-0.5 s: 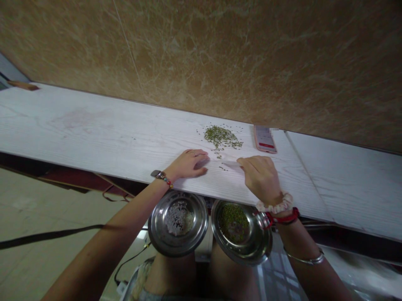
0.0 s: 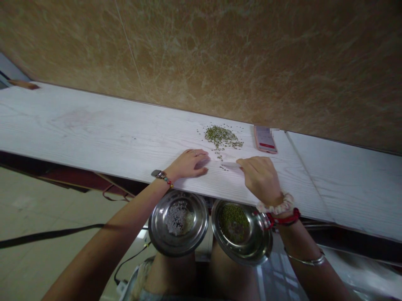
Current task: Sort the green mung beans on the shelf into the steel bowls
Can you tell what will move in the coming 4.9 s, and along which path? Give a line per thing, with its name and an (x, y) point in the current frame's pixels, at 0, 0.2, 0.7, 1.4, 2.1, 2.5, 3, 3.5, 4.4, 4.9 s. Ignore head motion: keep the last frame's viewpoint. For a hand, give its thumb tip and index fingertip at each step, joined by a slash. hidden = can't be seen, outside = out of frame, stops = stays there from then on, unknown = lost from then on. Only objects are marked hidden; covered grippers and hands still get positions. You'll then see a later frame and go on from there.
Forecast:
clear plastic scraper card: (231, 166) (230, 167) (229, 172) (234, 178) (236, 179) (235, 182) (240, 185) (233, 188) (248, 195) (237, 167)
right hand: (244, 167)/(233, 165) (244, 169)/(232, 166) (242, 169)/(232, 169) (250, 176)/(239, 177) (254, 178)/(241, 177) (251, 183)/(240, 185) (259, 186)/(246, 185) (251, 191)/(235, 193) (269, 199)/(256, 199) (252, 167)/(243, 166)

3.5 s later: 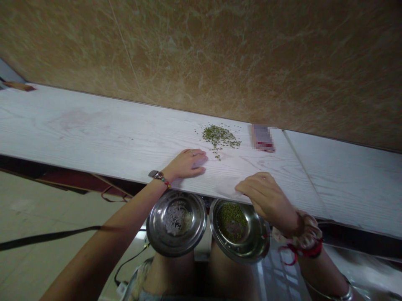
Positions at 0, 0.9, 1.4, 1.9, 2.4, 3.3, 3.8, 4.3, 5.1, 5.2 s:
clear plastic scraper card: (229, 187) (244, 194) (233, 166) (234, 159) (231, 162) (230, 160) (228, 159) (230, 163) (230, 175) (231, 178)
right hand: (247, 190)/(231, 192) (264, 198)/(252, 197) (248, 166)/(239, 166) (247, 159)/(239, 158) (245, 161)/(235, 161) (243, 161)/(232, 158) (242, 160)/(232, 159) (243, 162)/(234, 163) (247, 176)/(234, 177) (250, 180)/(236, 181)

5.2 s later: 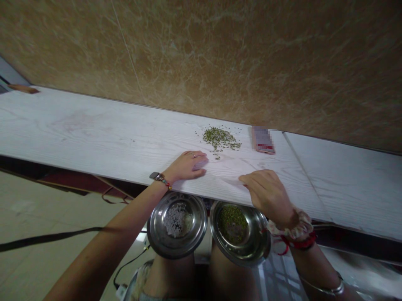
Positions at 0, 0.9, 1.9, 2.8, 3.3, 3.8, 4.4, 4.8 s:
clear plastic scraper card: (231, 181) (238, 200) (231, 161) (229, 161) (228, 163) (227, 166) (224, 161) (225, 161)
right hand: (250, 182)/(237, 183) (259, 205)/(247, 206) (244, 160)/(233, 159) (242, 161)/(231, 161) (242, 162)/(231, 162) (242, 166)/(230, 165) (235, 159)/(225, 159) (236, 158)/(227, 159)

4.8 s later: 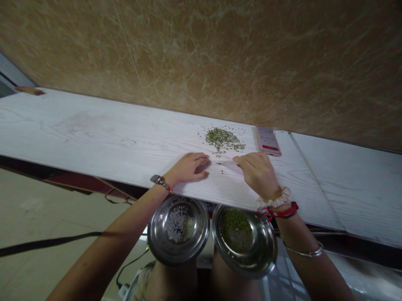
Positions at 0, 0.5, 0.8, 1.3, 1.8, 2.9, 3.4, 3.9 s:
clear plastic scraper card: (228, 165) (227, 167) (227, 167) (229, 167) (231, 168) (229, 176) stops
left hand: (206, 174)/(209, 164) (206, 174)/(208, 164) (207, 174)/(208, 163) (207, 174)/(208, 164) (207, 174)/(208, 164) (207, 174)/(209, 164) (203, 171)/(206, 164) (192, 183)/(197, 169)
right hand: (240, 162)/(230, 162) (240, 166)/(231, 166) (241, 165)/(229, 165) (244, 167)/(231, 167) (246, 167)/(234, 166) (247, 176)/(235, 175) (249, 179)/(235, 177) (249, 180)/(237, 177)

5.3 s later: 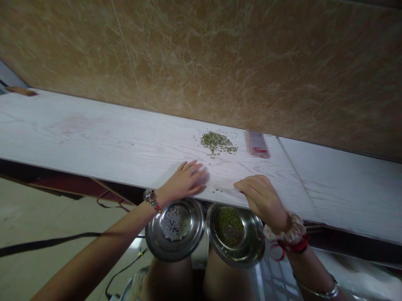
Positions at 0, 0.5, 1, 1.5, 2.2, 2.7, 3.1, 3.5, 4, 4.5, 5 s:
clear plastic scraper card: (227, 187) (228, 180) (233, 181) stops
left hand: (201, 188)/(206, 177) (183, 200)/(193, 187) (179, 195)/(190, 186) (177, 195)/(188, 186) (180, 195)/(187, 183) (175, 192)/(185, 178) (175, 198)/(182, 180) (171, 198)/(180, 180) (174, 196)/(182, 179) (175, 202)/(186, 184) (186, 177)/(186, 167)
right hand: (244, 189)/(232, 189) (240, 193)/(227, 189) (213, 226)/(204, 223) (188, 243)/(193, 246) (186, 245)/(193, 252) (186, 241)/(193, 250) (183, 241)/(189, 249) (182, 241)/(188, 250) (186, 240)/(191, 245) (198, 247)/(197, 242) (230, 198)/(225, 186)

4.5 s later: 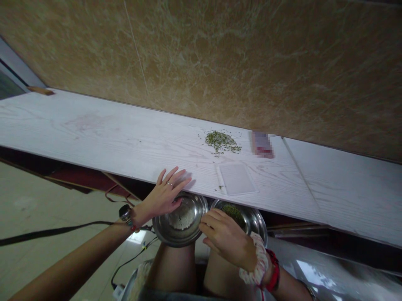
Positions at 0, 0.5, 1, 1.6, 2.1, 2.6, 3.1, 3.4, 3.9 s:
clear plastic scraper card: (237, 179) (235, 179) (235, 188) (237, 171) (225, 192) (230, 191) (246, 174) (248, 158) (237, 158)
left hand: (180, 197)/(191, 180) (191, 173)/(191, 164) (193, 172)/(191, 162) (197, 155)/(194, 150) (200, 165)/(199, 154) (206, 176)/(206, 162) (206, 176)/(205, 162) (203, 169)/(203, 158) (200, 165)/(199, 158)
right hand: (201, 238)/(201, 233) (233, 194)/(229, 182) (240, 201)/(234, 193) (251, 173)/(242, 170) (240, 191)/(231, 194) (246, 191)/(237, 194) (260, 175)/(252, 172) (257, 160)/(252, 156) (247, 159)/(243, 160)

